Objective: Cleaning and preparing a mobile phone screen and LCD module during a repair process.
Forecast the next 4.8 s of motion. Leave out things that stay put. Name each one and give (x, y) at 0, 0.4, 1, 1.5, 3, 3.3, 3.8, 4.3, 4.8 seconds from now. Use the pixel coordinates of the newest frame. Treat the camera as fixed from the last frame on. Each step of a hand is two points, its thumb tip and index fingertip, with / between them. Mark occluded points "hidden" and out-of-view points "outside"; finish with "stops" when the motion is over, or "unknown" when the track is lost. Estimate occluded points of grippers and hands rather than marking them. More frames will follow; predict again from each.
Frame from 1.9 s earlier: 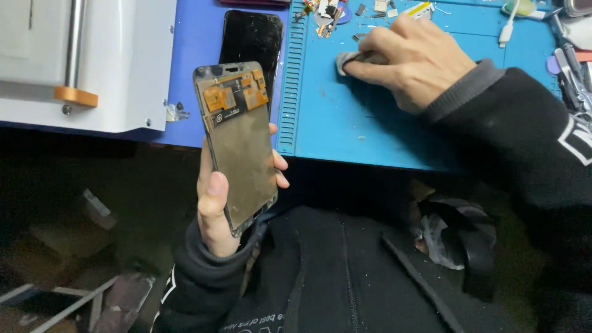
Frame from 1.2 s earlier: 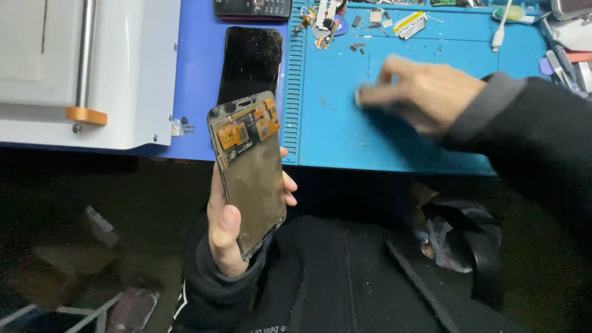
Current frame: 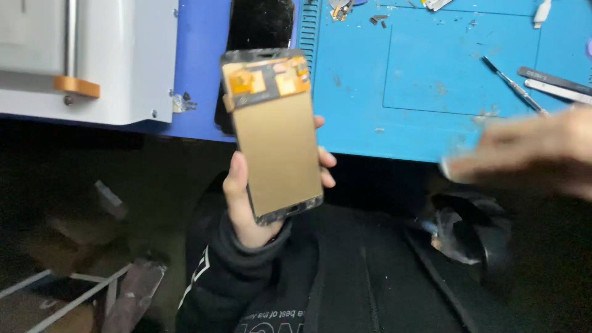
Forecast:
phone LCD screen module: (275, 137) (288, 109) (327, 118) (370, 133) (456, 91) (449, 117) (453, 127) (465, 125) (418, 126)
grey-white cleaning cloth: (450, 167) (488, 263) (469, 272) (543, 156) (533, 148) (533, 162) (525, 161) (555, 155) (491, 162)
left hand: (234, 160)/(289, 112) (229, 125)/(306, 91) (265, 131)/(343, 102) (317, 153)/(376, 110) (444, 169)/(407, 65) (415, 148)/(405, 73) (400, 124)/(402, 56) (394, 137)/(402, 85) (345, 86)/(419, 36)
right hand: (483, 166)/(440, 151) (473, 158)/(432, 138) (491, 250)/(450, 248) (553, 167)/(541, 133) (508, 118)/(517, 102) (510, 135)/(501, 123) (500, 137)/(485, 130) (517, 135)/(504, 127) (470, 137)/(456, 128)

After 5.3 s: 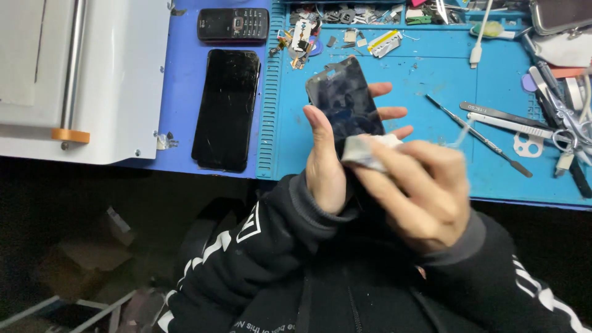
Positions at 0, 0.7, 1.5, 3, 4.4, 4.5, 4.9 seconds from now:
phone LCD screen module: (353, 125) (353, 149) (347, 165) (351, 153) (336, 87) (313, 105) (314, 108)
grey-white cleaning cloth: (367, 151) (354, 83) (335, 102) (372, 84) (317, 111) (326, 154) (340, 173)
left hand: (299, 107)/(379, 86) (306, 112)/(368, 87) (318, 122)/(360, 81) (314, 136)/(361, 89) (286, 112)/(333, 48) (255, 101)/(320, 43) (237, 103)/(319, 50)
right hand: (387, 178)/(372, 155) (359, 150)/(335, 112) (359, 132)/(343, 90) (372, 130)/(348, 86) (348, 153)/(322, 121) (350, 179)/(325, 152) (364, 191)/(351, 173)

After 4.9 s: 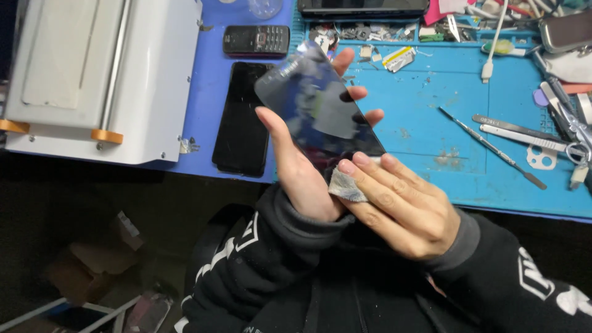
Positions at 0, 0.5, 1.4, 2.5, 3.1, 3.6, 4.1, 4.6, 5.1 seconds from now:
phone LCD screen module: (322, 120) (320, 116) (327, 117) (362, 154) (363, 162) (364, 159) (361, 156) stops
grey-white cleaning cloth: (347, 183) (355, 185) (375, 131) (385, 87) (379, 102) (387, 96) (388, 94) (388, 95) (390, 109)
left hand: (250, 115)/(327, 68) (249, 108)/(311, 71) (257, 106)/(324, 64) (332, 140)/(371, 106) (329, 140)/(371, 104) (328, 143)/(372, 101) (326, 144)/(369, 102) stops
right hand: (370, 201)/(357, 183) (381, 191)/(368, 177) (399, 156)/(370, 131) (375, 140)/(363, 109) (385, 134)/(370, 105) (386, 137)/(372, 106) (387, 140)/(368, 111) (379, 142)/(367, 113) (383, 137)/(366, 112)

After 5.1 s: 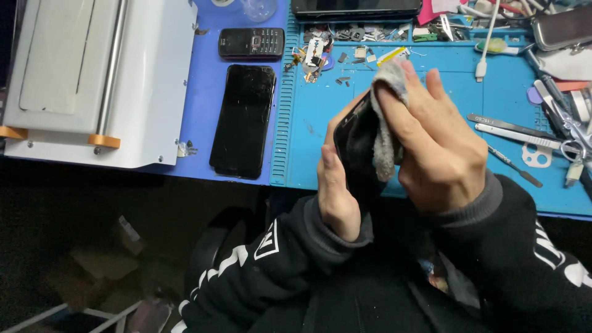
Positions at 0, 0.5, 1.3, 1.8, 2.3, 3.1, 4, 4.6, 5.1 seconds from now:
phone LCD screen module: (358, 155) (349, 156) (353, 148) (358, 148) (356, 142) (356, 142) (347, 144) (314, 128) (305, 136)
grey-white cleaning cloth: (387, 111) (375, 112) (502, 70) (494, 77) (438, 123) (403, 128) (385, 109) (397, 151) (377, 144)
left hand: (320, 148)/(361, 105) (317, 148)/(367, 102) (288, 122)/(354, 80) (294, 121)/(359, 80) (333, 116)/(358, 93) (333, 123)/(340, 103) (335, 132)/(329, 107) (288, 110)/(299, 90) (283, 121)/(288, 97)
right hand: (380, 139)/(363, 114) (371, 146)/(354, 116) (549, 97)/(558, 57) (533, 106)/(535, 70) (415, 145)/(451, 110) (408, 148)/(401, 131) (391, 127)/(375, 106) (403, 168)/(388, 148) (389, 163)/(370, 145)

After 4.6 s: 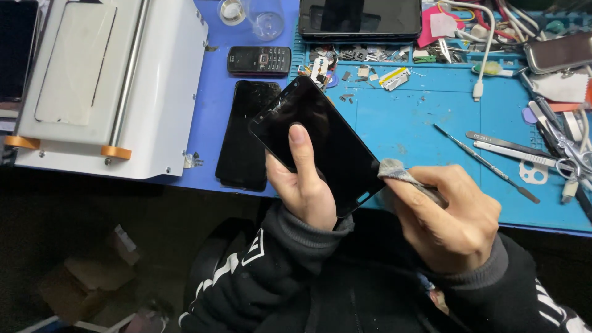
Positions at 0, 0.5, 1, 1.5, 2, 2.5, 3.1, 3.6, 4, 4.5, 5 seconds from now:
phone LCD screen module: (320, 148) (311, 155) (297, 144) (317, 143) (325, 146) (330, 148) (374, 190) (378, 199) (378, 201) (388, 207) (414, 153)
grey-white cleaning cloth: (398, 173) (378, 165) (400, 187) (400, 191) (395, 204) (397, 205) (411, 166) (415, 160) (430, 169) (419, 141) (495, 143)
left hand: (297, 131)/(307, 112) (292, 141)/(296, 118) (263, 128)/(266, 106) (290, 126)/(296, 108) (305, 127)/(312, 112) (313, 129)/(322, 117) (369, 173)/(365, 160) (373, 180)/(372, 168) (380, 178)/(382, 162) (396, 185)/(405, 171) (370, 170)/(378, 139)
right hand: (403, 189)/(389, 169) (390, 184)/(373, 166) (423, 196)/(411, 179) (414, 180)/(412, 169) (400, 185)/(401, 171) (394, 184)/(401, 176) (410, 140)/(426, 143) (424, 143)/(433, 143) (426, 145)/(431, 135) (416, 155)/(417, 141) (488, 121)/(496, 114)

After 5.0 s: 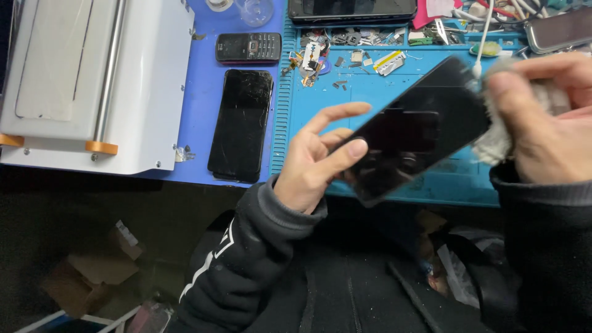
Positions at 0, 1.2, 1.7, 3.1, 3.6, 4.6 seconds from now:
phone LCD screen module: (416, 130) (349, 132) (372, 157) (369, 156) (383, 173) (368, 165)
grey-white cleaning cloth: (504, 116) (414, 174) (420, 144) (418, 157) (430, 136) (413, 145)
left hand: (368, 149)/(377, 116) (341, 122)/(344, 101) (374, 150)/(374, 122) (366, 147)/(372, 127) (377, 155)/(382, 131) (366, 151)/(367, 123)
right hand: (497, 91)/(505, 83) (402, 149)/(409, 146) (412, 112)/(422, 112) (410, 127)/(416, 129) (421, 108)/(426, 110) (404, 118)/(410, 120)

